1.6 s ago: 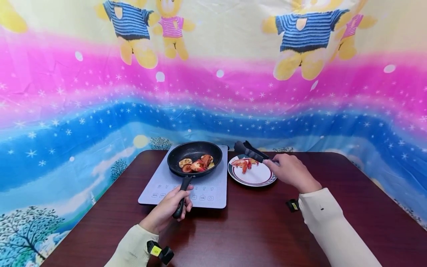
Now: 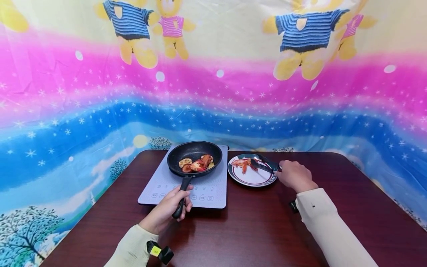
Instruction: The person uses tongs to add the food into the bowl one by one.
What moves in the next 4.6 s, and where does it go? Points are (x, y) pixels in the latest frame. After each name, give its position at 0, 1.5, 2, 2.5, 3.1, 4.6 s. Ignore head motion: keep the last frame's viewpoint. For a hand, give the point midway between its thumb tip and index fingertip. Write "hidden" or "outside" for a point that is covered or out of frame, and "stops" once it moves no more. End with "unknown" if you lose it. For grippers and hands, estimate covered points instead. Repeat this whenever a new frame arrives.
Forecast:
black tongs: (266, 165) (265, 170) (266, 165) (268, 163) (271, 175) (264, 165)
right hand: (280, 173) (278, 181) (279, 173) (282, 172) (288, 184) (277, 173)

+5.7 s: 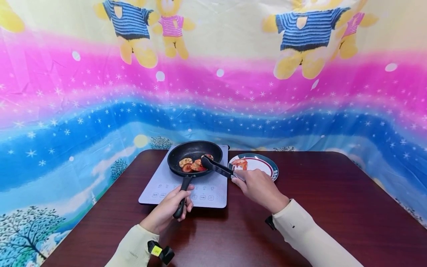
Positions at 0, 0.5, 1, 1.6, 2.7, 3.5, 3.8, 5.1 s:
black tongs: (219, 168) (222, 164) (237, 155) (255, 153) (262, 169) (262, 170) (264, 166) (266, 171)
right hand: (236, 180) (238, 176) (253, 165) (269, 165) (276, 178) (275, 176) (278, 172) (282, 178)

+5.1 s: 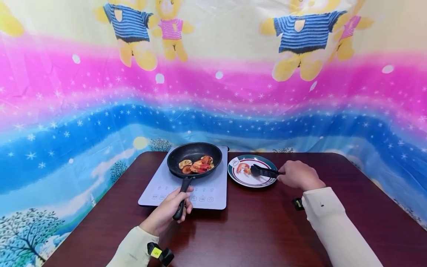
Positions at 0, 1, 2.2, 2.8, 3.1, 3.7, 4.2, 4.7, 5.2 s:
black tongs: (266, 172) (263, 165) (227, 161) (224, 161) (223, 160) (233, 156) (251, 154) (254, 169) (251, 171)
orange shrimp: (248, 170) (250, 166) (207, 152) (205, 152) (210, 157) stops
right hand: (281, 178) (278, 172) (241, 170) (235, 169) (235, 168) (245, 164) (263, 161) (267, 177) (265, 181)

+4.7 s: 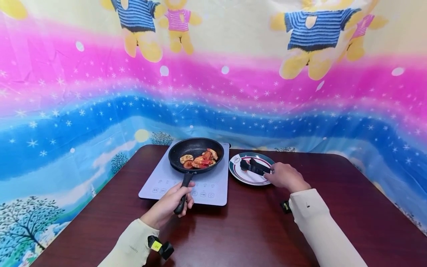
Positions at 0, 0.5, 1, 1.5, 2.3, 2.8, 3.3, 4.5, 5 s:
black tongs: (257, 168) (253, 169) (254, 170) (255, 170) (257, 166) (257, 162) (244, 151) (211, 156) (212, 153)
orange shrimp: (246, 163) (245, 163) (245, 164) (245, 164) (243, 161) (241, 157) (227, 140) (194, 152) (197, 154)
right hand: (270, 176) (268, 180) (267, 183) (268, 181) (269, 178) (269, 173) (257, 161) (222, 164) (225, 162)

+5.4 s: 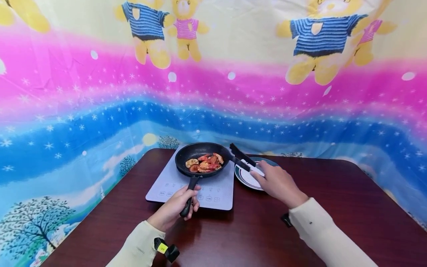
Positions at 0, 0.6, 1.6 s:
black tongs: (243, 159) (289, 180) hidden
right hand: (256, 170) (304, 194) unknown

